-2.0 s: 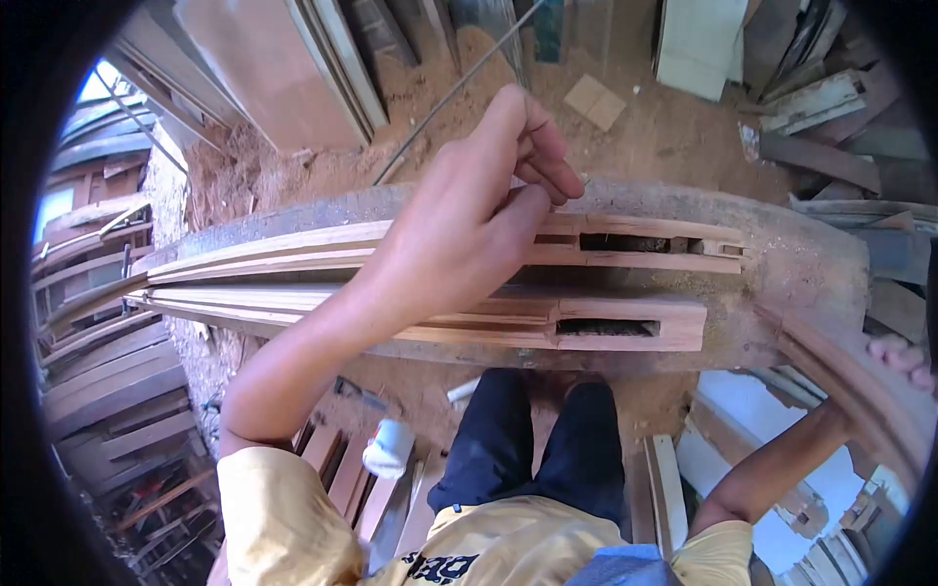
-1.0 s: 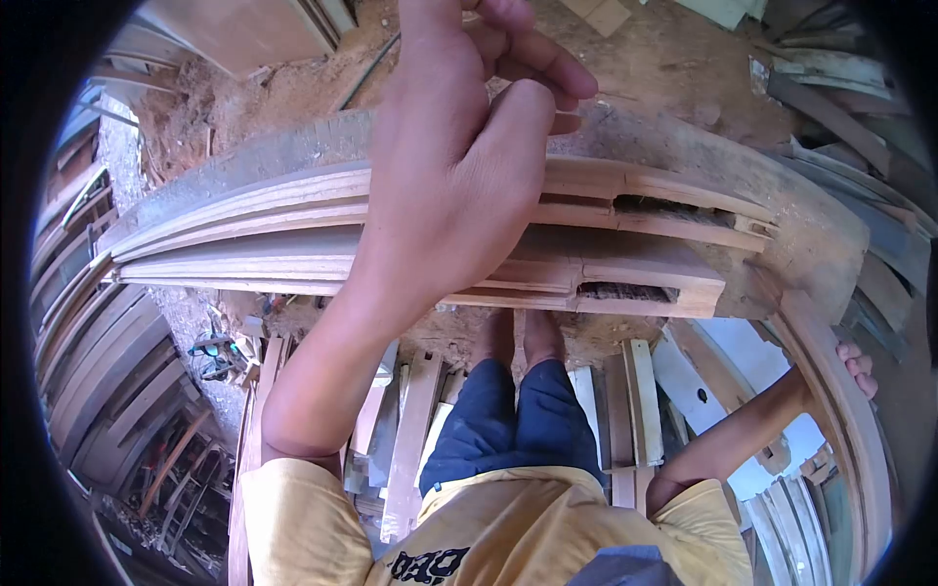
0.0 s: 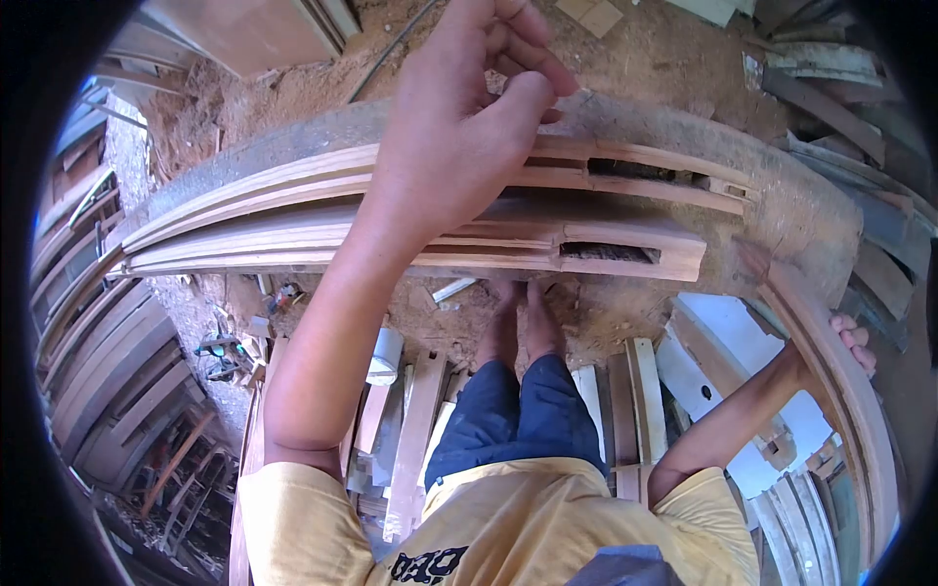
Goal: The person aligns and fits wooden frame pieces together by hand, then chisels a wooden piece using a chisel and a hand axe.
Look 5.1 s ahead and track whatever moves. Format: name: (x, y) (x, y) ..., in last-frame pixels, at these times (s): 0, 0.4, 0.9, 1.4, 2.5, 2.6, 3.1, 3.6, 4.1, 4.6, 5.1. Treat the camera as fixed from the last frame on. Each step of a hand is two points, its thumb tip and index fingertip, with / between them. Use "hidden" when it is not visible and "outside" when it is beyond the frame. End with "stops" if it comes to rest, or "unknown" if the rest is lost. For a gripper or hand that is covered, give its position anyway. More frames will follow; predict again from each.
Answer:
grooved wooden rail with tenons: (838, 381) (842, 371) (844, 397) (782, 321) (819, 261) (825, 274) (839, 275) (823, 321) (829, 306) (843, 308) (768, 566)
long grooved beam with mortises: (432, 246) (432, 246) (432, 246) (432, 246) (307, 238) (305, 241) (316, 232) (332, 227) (358, 220) (337, 232) (293, 236)
left hand: (518, 73)/(533, 23) (530, 73)/(551, 39) (546, 72)/(564, 59) (442, 233)/(452, 228) (546, 276)/(537, 234) (550, 283)/(548, 240) (559, 272)/(551, 227) (565, 285)/(579, 227) (572, 284)/(580, 224) (572, 296)/(574, 225) (575, 274)/(574, 212)

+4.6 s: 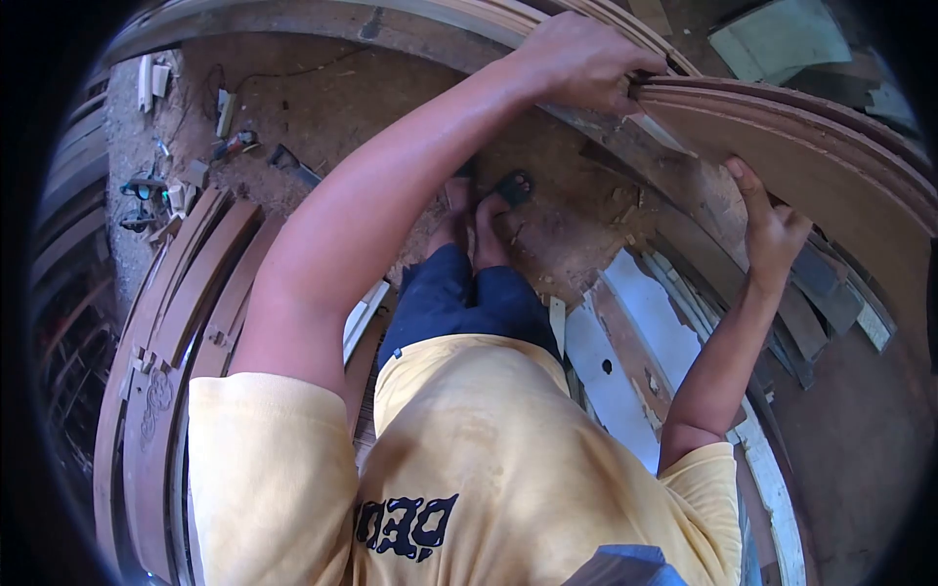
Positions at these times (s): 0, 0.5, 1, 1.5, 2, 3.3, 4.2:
grooved wooden rail with tenons: (799, 149) (816, 153) (808, 236) (773, 184) (774, 190) (790, 197) (750, 130)
long grooved beam with mortises: (454, 12) outside outside outside outside outside hidden
left hand: (635, 111)/(652, 75) (637, 104)/(652, 70) (630, 110)/(638, 74) (621, 113)/(632, 78) (628, 95)/(647, 76) (632, 101)/(643, 69) (630, 99)/(635, 71)
right hand: (733, 167)/(756, 146) (896, 239)/(902, 175) (838, 374)/(857, 229) (843, 236)/(851, 220) (874, 256)/(866, 213) (714, 133)/(727, 117) (714, 141)/(728, 127)

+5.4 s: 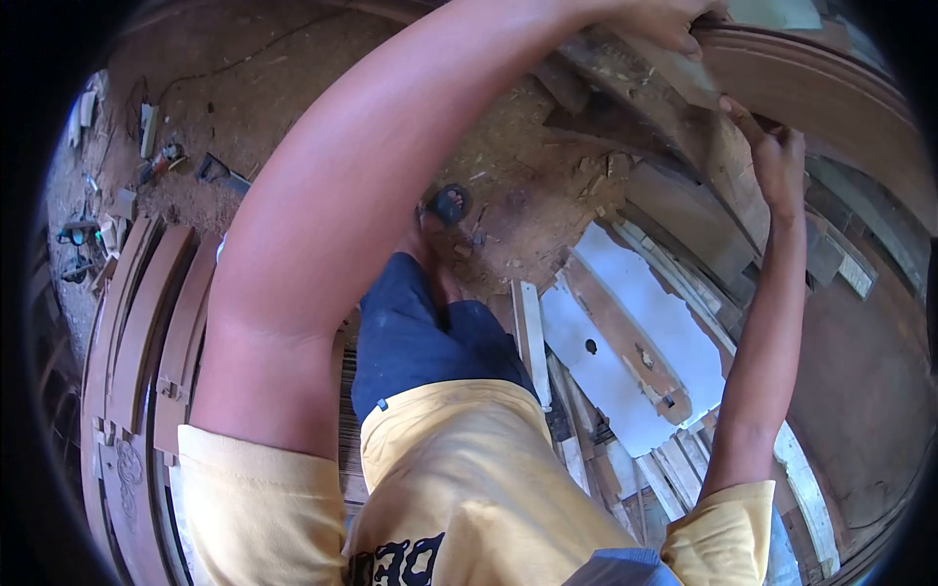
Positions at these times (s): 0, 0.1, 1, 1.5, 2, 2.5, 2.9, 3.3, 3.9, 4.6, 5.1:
grooved wooden rail with tenons: (821, 103) (822, 103) (845, 116) (881, 310) (814, 317) (798, 332) (830, 336) (826, 330) (847, 292) hidden hidden
left hand: (688, 29)/(698, 16) (687, 28)/(694, 14) (713, 23)/(699, 3) (687, 47)/(711, 9) (695, 46)/(696, 13) (844, 325)/(871, 291) (837, 334)/(863, 331) (836, 341)/(862, 337) (834, 332)/(842, 285) unknown
right hand: (730, 105)/(739, 90) (775, 123)/(778, 100) unknown

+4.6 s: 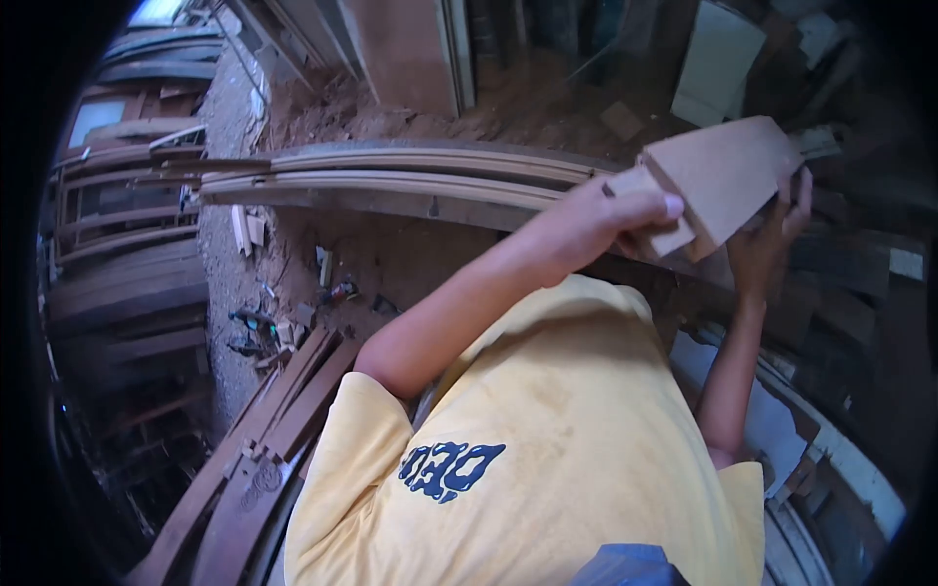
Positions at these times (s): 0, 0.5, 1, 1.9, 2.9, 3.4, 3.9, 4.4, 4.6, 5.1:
grooved wooden rail with tenons: (718, 179) (709, 81) (670, 92) (638, 129) (642, 125) (643, 139) (631, 145) (713, 105) (748, 128) (739, 258)
left hand: (676, 201)/(675, 206) (587, 163)/(594, 124) (602, 172)/(606, 149) (602, 189)/(604, 165) (599, 186)/(603, 169) (597, 186)/(604, 166) (598, 192)/(602, 169) (597, 191)/(601, 167) (599, 190)/(601, 168) (558, 189)/(557, 158)
right hand: (768, 193)/(797, 167) (681, 138)/(697, 122) (660, 137)/(668, 104) (632, 190)/(639, 165) (625, 194)/(625, 169) (628, 190)/(635, 162) (627, 192)/(635, 162) (659, 184)/(665, 158) (709, 178)/(712, 159) (752, 270)/(760, 268)

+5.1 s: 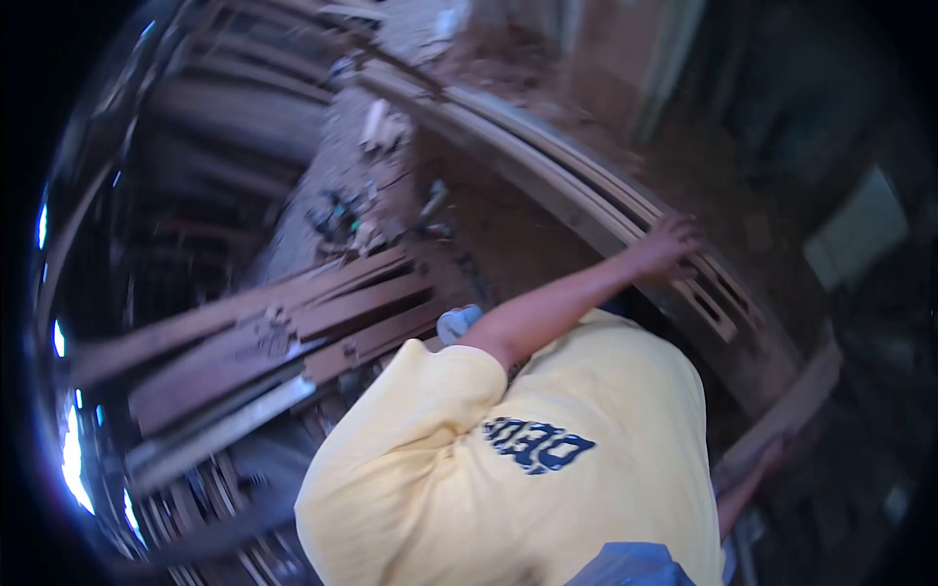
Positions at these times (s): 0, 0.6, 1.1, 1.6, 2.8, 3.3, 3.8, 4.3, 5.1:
long grooved beam with mortises: (550, 190) (550, 190) (550, 190) (550, 190) (550, 190) (441, 143) (471, 161) (466, 168) (618, 217)
narrow wooden rail with tenons: (393, 64) (393, 64) (397, 52) outside (538, 32) stops
wide wooden board with tenons: (323, 52) (323, 52) (323, 52) (323, 52) (320, 39) (328, 27) (322, 38) (371, 8) (480, 20)
left hand: (690, 272)/(705, 247) (473, 294)/(467, 296) (425, 294)/(430, 300) (416, 265)/(421, 268) (320, 44)/(298, 39) (317, 15)/(299, 10) (293, 17)/(302, 23) outside (386, 12)/(389, 6)
right hand: (787, 430)/(794, 432) (669, 161)/(687, 144) (344, 56)/(363, 27) outside (505, 50)/(524, 50) (364, 65)/(370, 49) (370, 71)/(367, 62) (371, 74)/(369, 64) (394, 45)/(400, 36)

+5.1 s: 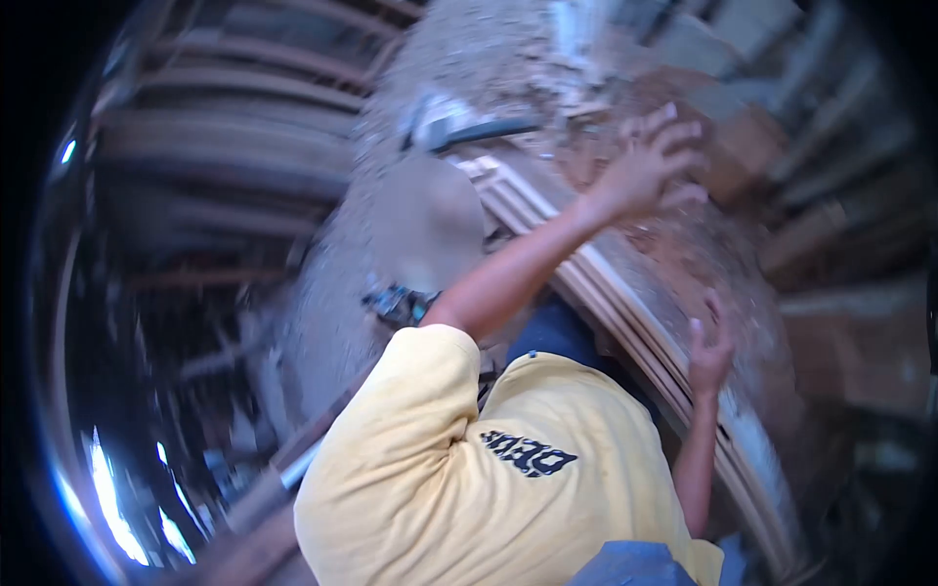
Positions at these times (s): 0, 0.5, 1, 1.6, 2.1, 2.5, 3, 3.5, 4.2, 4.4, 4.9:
hand axe with dark handle: (476, 132) (476, 132) (462, 127) (659, 458) (645, 550) (649, 542) (653, 534) (656, 527) outside outside outside
chisel with dark handle: (412, 126) (412, 126) (421, 119) (673, 152) (818, 554) outside (758, 582) (762, 574) outside outside outside
left hand: (699, 195)/(699, 160) (414, 192)/(403, 186) (418, 137)/(410, 133) (670, 193)/(683, 175) (773, 568)/(790, 582) outside (762, 577)/outside (764, 572)/(753, 582) outside outside outside
right hand: (696, 322)/(709, 293) (529, 141)/(517, 115) (503, 123)/(501, 117) (627, 502)/(646, 500) (639, 559)/(637, 559) (618, 550)/(613, 545) (647, 549)/(642, 543) (663, 547)/(661, 541) outside outside outside

